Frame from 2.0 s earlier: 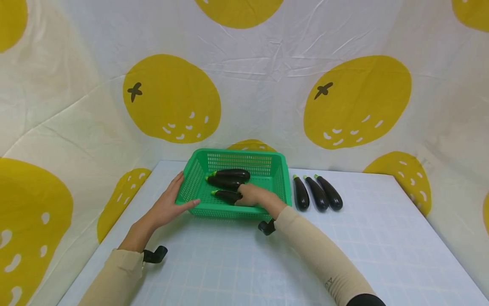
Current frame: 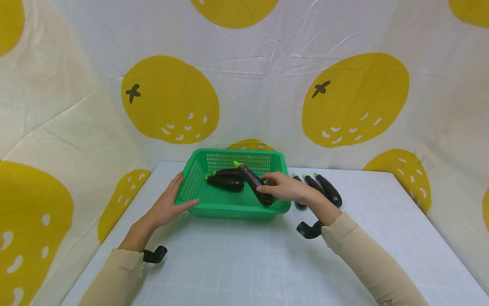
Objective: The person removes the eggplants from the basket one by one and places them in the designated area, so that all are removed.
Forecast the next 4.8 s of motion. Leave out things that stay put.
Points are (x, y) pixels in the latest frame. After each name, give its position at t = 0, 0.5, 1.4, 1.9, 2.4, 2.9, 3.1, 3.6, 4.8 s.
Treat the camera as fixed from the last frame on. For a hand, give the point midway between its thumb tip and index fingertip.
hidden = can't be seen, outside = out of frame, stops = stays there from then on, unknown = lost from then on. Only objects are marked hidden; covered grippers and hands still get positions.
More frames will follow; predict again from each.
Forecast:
dark purple eggplant: (255, 184) (267, 183) (293, 184) (313, 180) (329, 178) (344, 182) (344, 185) (344, 189) (342, 189)
right hand: (256, 187) (271, 187) (296, 190) (317, 185) (333, 182) (350, 185) (351, 189) (350, 193) (345, 187)

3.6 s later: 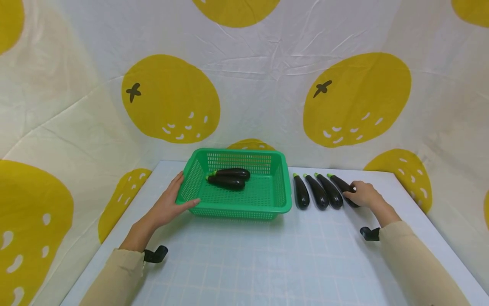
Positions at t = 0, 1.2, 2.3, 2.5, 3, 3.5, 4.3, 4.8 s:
right hand: (351, 193) (346, 187) (274, 178) (259, 175) (233, 173) (223, 183) (229, 187) (226, 189)

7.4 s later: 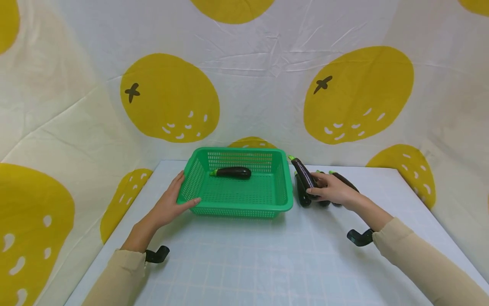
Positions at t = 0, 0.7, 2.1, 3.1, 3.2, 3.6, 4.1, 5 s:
dark purple eggplant: (305, 177) (331, 177) (361, 184) stops
right hand: (309, 184) (334, 183) (370, 190) (370, 191) unknown

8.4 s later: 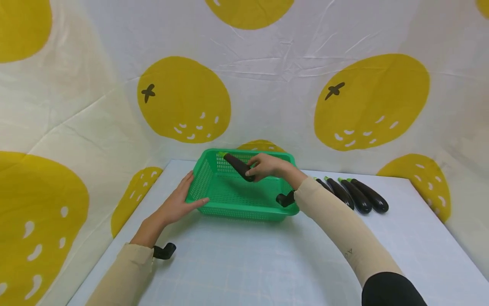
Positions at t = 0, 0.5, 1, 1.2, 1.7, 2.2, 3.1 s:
dark purple eggplant: (239, 167) (253, 167) (264, 170) (268, 170) (283, 170) (296, 174) (366, 169)
right hand: (246, 171) (259, 173) (271, 175) (276, 176) (291, 177) (305, 182) (374, 179)

